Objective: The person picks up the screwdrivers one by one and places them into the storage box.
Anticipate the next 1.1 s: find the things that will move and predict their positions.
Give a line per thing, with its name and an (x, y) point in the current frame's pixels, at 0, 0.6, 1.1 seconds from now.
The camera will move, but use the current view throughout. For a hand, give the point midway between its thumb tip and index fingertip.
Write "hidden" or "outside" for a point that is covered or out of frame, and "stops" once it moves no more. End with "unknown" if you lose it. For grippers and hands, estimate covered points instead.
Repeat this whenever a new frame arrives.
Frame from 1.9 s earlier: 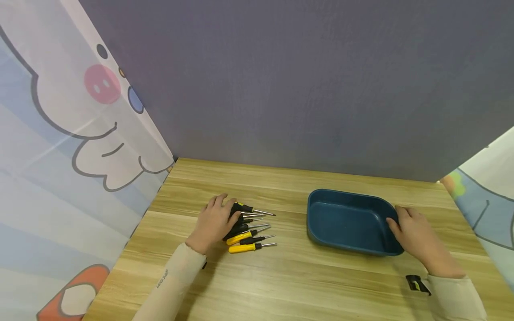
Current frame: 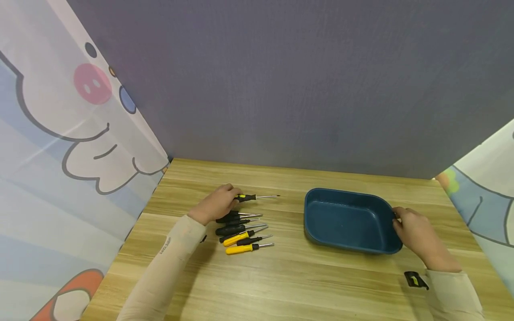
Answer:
black screwdriver with yellow markings: (251, 197) (299, 195) (347, 196)
left hand: (238, 201) (286, 197) (336, 198)

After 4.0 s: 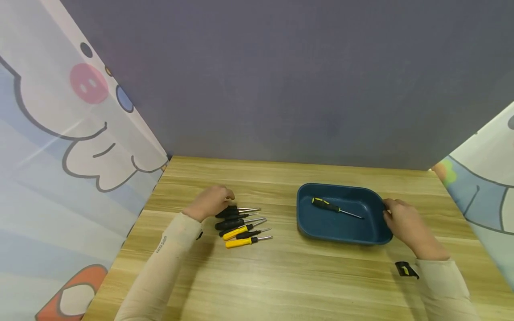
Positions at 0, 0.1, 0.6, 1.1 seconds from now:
left hand: (230, 204) (227, 206) (222, 211) (221, 207)

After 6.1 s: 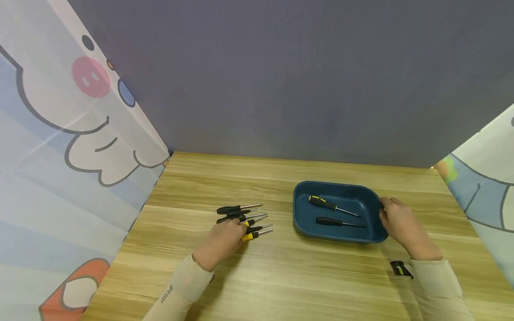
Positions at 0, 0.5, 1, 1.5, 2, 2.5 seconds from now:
yellow-handled screwdriver: (250, 236) (252, 238) (258, 234) (293, 196) (333, 190) (349, 195)
left hand: (241, 242) (242, 243) (248, 241) (285, 205) (327, 197) (345, 201)

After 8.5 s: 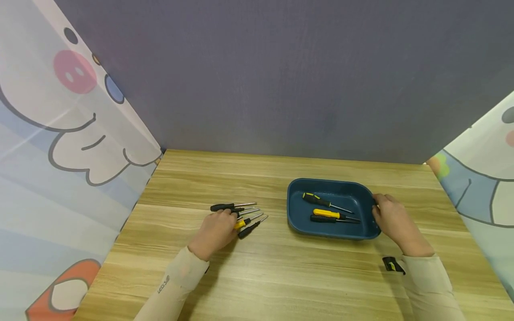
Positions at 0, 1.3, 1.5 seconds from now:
yellow-handled screwdriver: (241, 224) (306, 189) (319, 188)
left hand: (231, 232) (298, 195) (311, 194)

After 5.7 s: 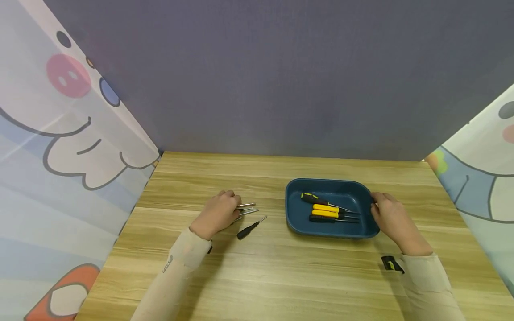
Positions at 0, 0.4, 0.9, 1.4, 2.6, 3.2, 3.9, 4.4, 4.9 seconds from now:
thick black screwdriver: (239, 206) (238, 206) (231, 206) (227, 204) (223, 203) (240, 195) (305, 187) (331, 189) (339, 194)
left hand: (236, 213) (234, 214) (230, 211) (221, 208) (214, 210) (230, 198) (296, 189) (322, 198) (332, 201)

